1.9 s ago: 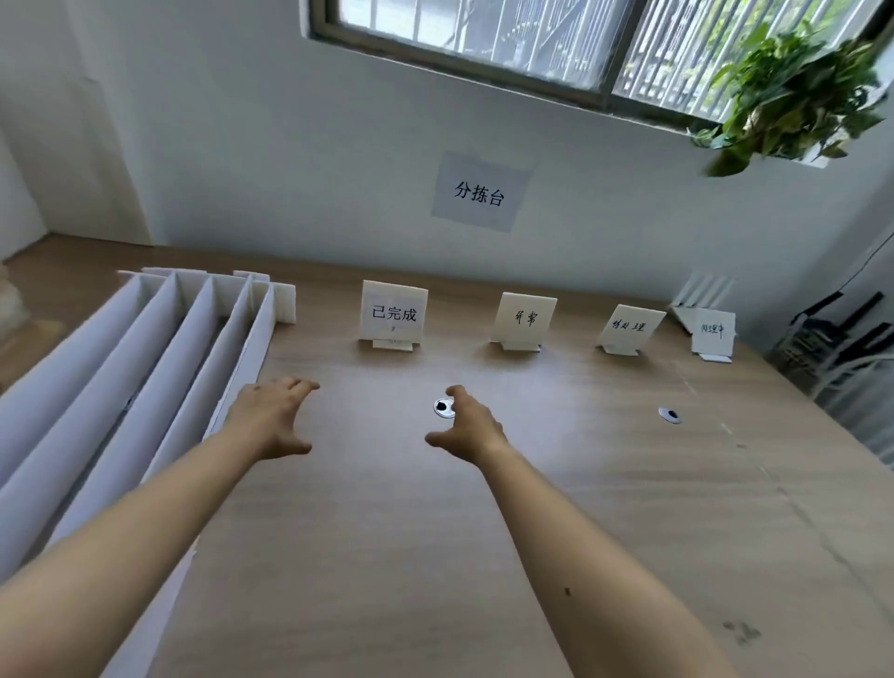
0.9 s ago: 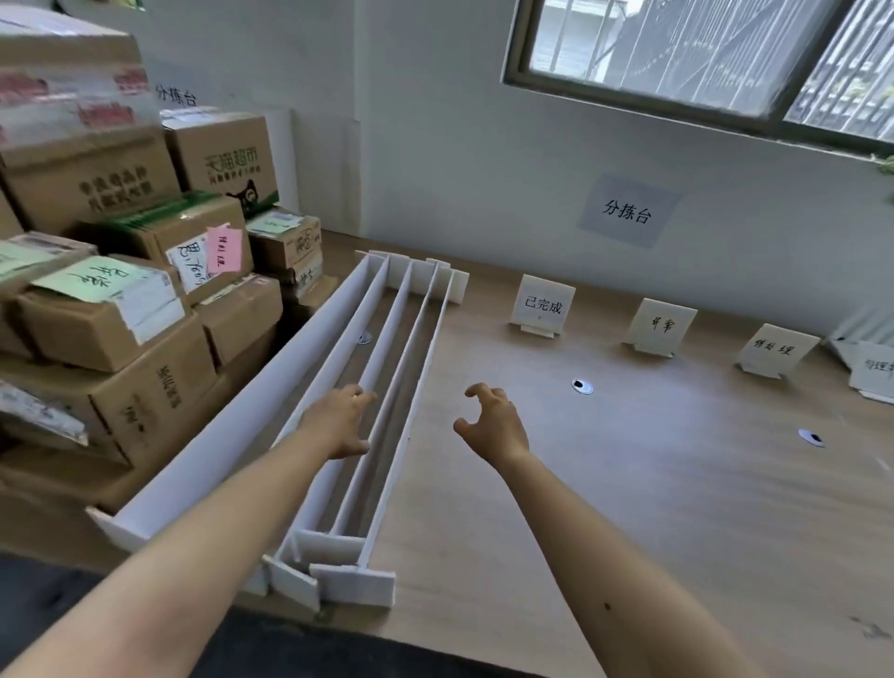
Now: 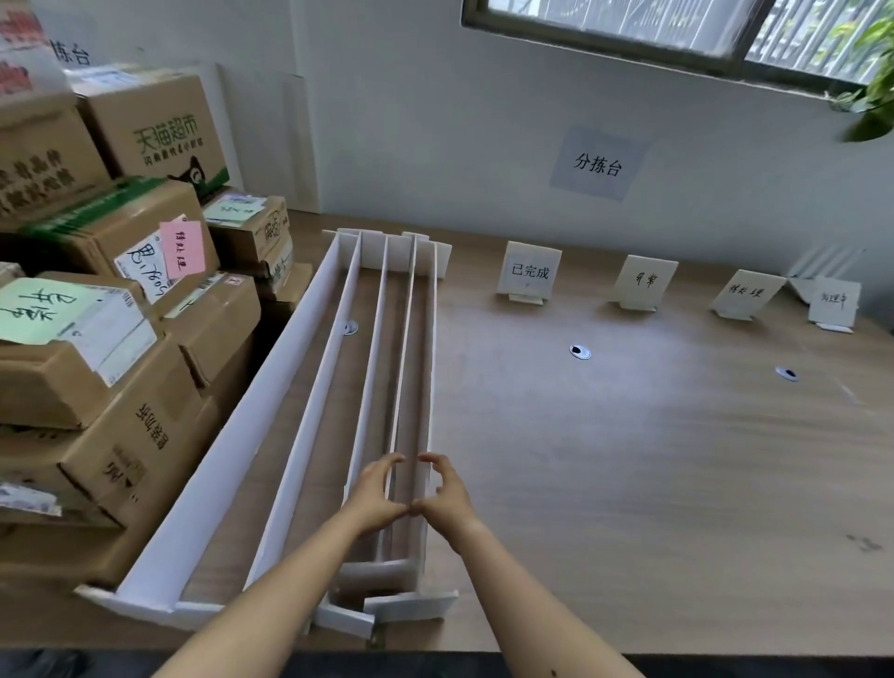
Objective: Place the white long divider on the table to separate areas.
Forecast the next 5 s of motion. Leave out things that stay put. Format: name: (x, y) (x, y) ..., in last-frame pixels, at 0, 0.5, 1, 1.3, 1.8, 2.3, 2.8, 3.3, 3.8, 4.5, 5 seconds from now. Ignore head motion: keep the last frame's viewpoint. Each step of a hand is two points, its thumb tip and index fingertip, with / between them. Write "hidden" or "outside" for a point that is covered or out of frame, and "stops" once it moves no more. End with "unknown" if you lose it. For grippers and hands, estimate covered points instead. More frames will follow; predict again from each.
long white divider: (429, 391) (433, 391) (457, 377) (494, 361) (656, 367) (816, 403) outside outside outside outside outside
long white divider: (400, 384) (404, 384) (413, 381) (435, 363) (507, 344) (634, 338) (727, 340) (819, 353) outside outside outside
left hand: (408, 507)/(402, 456) (395, 514)/(406, 452) (412, 509)/(417, 449) (446, 504)/(455, 443) (579, 499)/(575, 438) (712, 502)/(744, 446) (833, 485)/(858, 430) outside outside outside outside
right hand: (413, 510)/(416, 459) (438, 516)/(435, 450) (486, 514)/(479, 445) (545, 509)/(532, 436) (796, 542)/(765, 455) outside outside outside outside outside outside

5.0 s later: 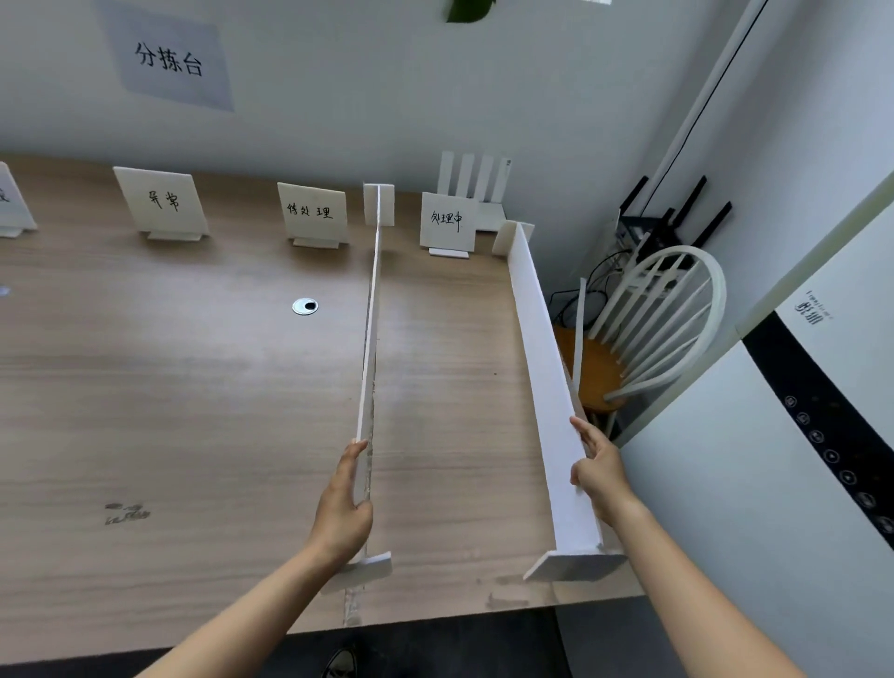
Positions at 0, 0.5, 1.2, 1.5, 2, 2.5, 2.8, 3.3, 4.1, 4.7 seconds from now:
long white divider: (546, 377) (563, 371) (572, 373) (573, 374) (575, 374) (578, 375) (581, 379) (577, 380) hidden hidden
long white divider: (370, 363) (383, 376) (388, 376) (388, 376) (390, 376) (389, 378) (389, 379) (369, 367) stops
left hand: (356, 505)/(366, 440) (372, 520)/(381, 457) (373, 520)/(386, 456) (376, 520)/(386, 456) (381, 516)/(394, 453) (382, 514)/(391, 453) (393, 489)/(385, 446) (325, 438)/(296, 390) outside unknown
right hand: (575, 476)/(571, 419) (597, 471)/(588, 419) (601, 470)/(597, 425) (599, 473)/(598, 427) (598, 473)/(597, 427) (601, 479)/(601, 429) (601, 454)/(609, 416) (494, 398)/(495, 364) outside outside

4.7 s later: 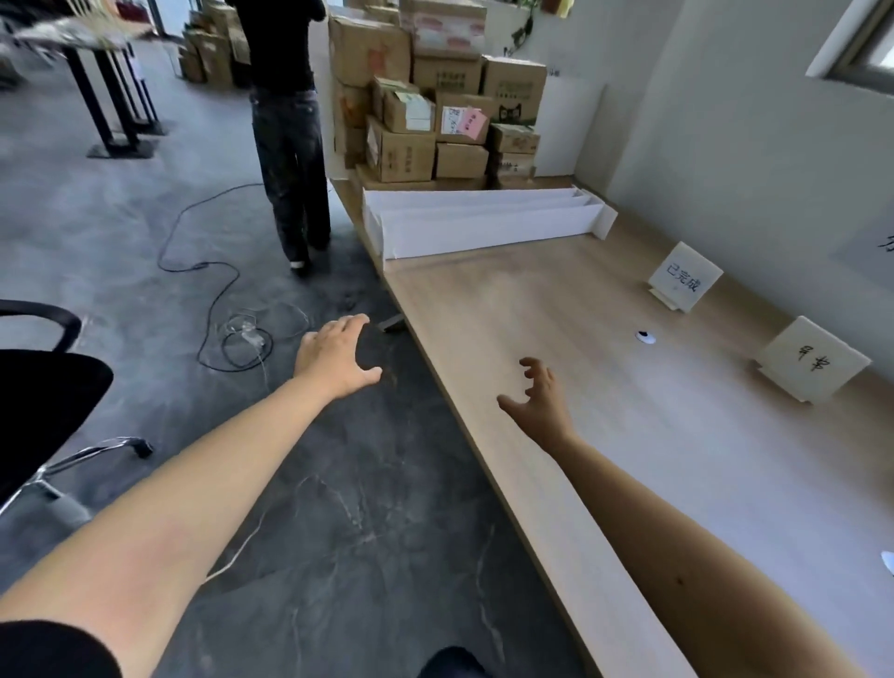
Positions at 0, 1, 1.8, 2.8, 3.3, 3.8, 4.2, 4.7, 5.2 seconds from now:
long white divider: (492, 231) (492, 231) (492, 231) (492, 231) (490, 234) (497, 258) (509, 260) (558, 244) (633, 272)
long white divider: (486, 207) (486, 207) (486, 207) (486, 207) (468, 215) (471, 220) (482, 215) (509, 204) (564, 212)
left hand: (383, 365)/(364, 314) (378, 199)/(365, 168) (395, 194)/(401, 190) (406, 221)/(429, 213) (404, 219)/(429, 210) (413, 225)/(432, 214) (417, 227)/(438, 212) (435, 221)/(460, 206) (479, 239)/(504, 220)
right hand: (500, 396)/(519, 363) (460, 230)/(474, 215) (438, 216)/(453, 212) (416, 222)/(441, 218) (419, 225)/(446, 217) (434, 251)/(456, 243) (441, 256)/(466, 250) (475, 254)/(503, 242) (526, 288)/(561, 270)

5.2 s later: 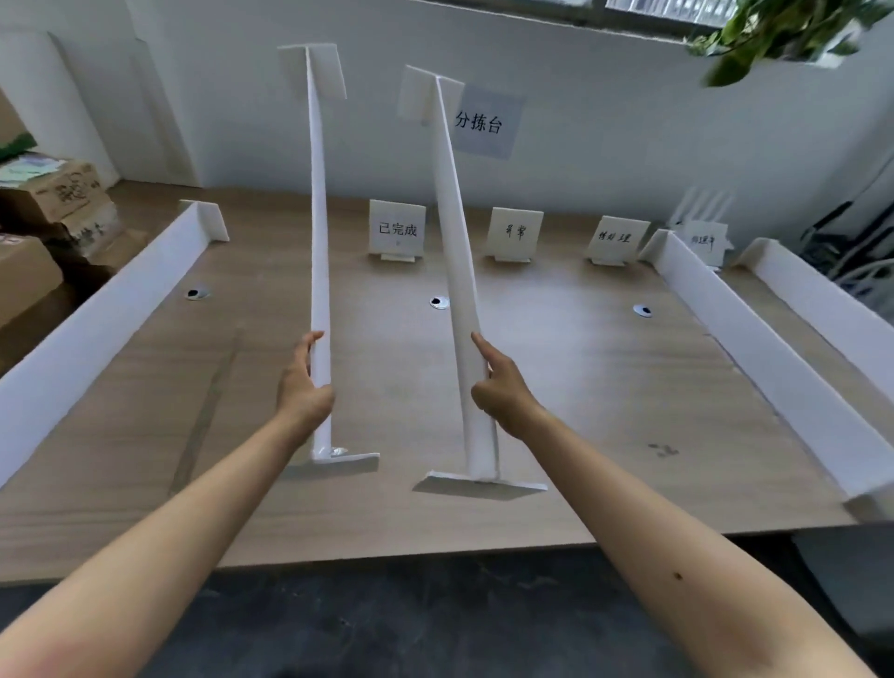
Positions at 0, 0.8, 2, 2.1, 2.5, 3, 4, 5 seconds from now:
long white divider: (460, 273) (628, 295) (650, 341) (650, 345) (655, 351) (652, 349) (664, 348) (671, 354)
long white divider: (320, 259) (453, 276) (508, 344) (512, 355) stops
left hand: (322, 387)/(321, 335) (448, 389)/(458, 340) (533, 435)/(528, 389) (532, 450)/(530, 403) (532, 459)/(528, 411) (532, 457)/(529, 410) (540, 454)/(534, 409) (529, 444)/(517, 405)
right hand: (483, 389)/(473, 337) (649, 391)/(639, 341) (689, 406)/(666, 371) (690, 414)/(665, 379) (693, 438)/(672, 402) (685, 437)/(662, 401) (701, 436)/(675, 399) (699, 424)/(682, 394)

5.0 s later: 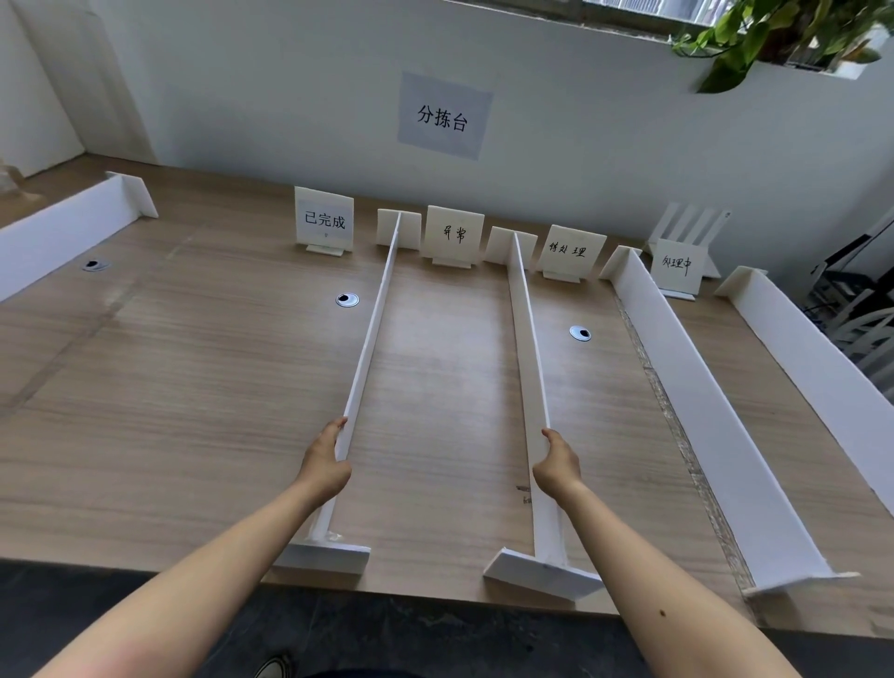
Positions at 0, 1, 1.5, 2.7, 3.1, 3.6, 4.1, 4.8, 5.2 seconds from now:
long white divider: (532, 380) (521, 354) stops
long white divider: (59, 235) (59, 235) (59, 235) (59, 235) (59, 235) outside outside outside outside
left hand: (336, 464)/(343, 417) (324, 420)/(304, 378) (128, 419)/(79, 373) outside outside outside outside outside outside
right hand: (553, 469)/(550, 430) (479, 410)/(482, 384) (303, 376)/(311, 341) outside outside outside outside outside (105, 402)/(123, 382)

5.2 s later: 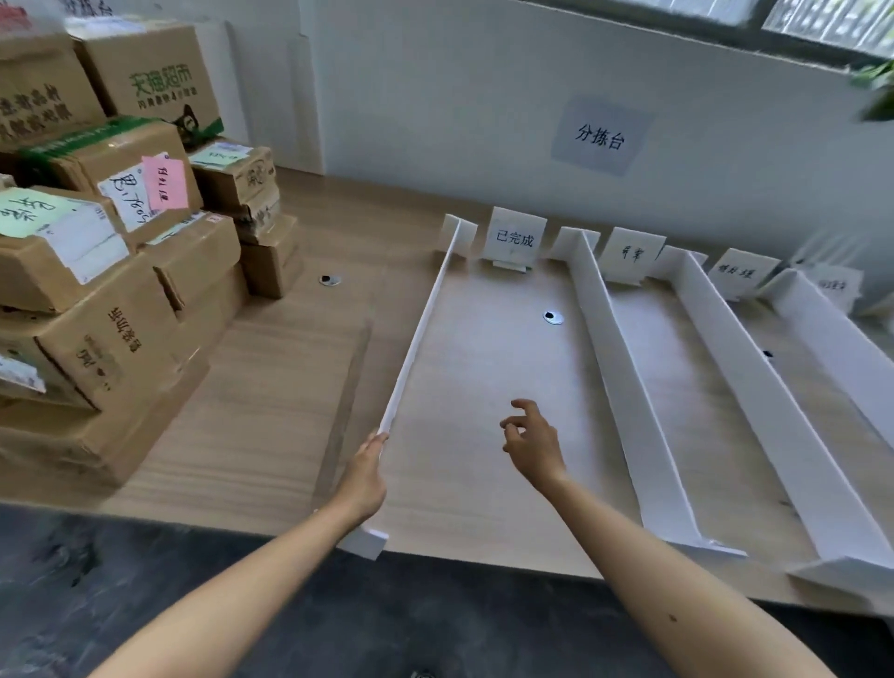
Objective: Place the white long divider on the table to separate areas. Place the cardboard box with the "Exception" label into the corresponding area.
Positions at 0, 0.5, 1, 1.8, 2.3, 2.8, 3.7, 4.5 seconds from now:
long white divider: (409, 361) (452, 359) (462, 352) (457, 351) (453, 339) stops
left hand: (364, 474)/(383, 431) (430, 465)/(443, 423) (448, 460)/(452, 419) (443, 456)/(449, 416) (445, 404)/(422, 372) (249, 381)/(182, 315) outside (38, 280)/outside
right hand: (514, 426)/(510, 407) (598, 439)/(590, 418) (627, 442)/(619, 419) (628, 441)/(620, 420) (574, 389)/(572, 371) (406, 334)/(410, 294) (127, 264)/(135, 206) (117, 232)/(78, 193)

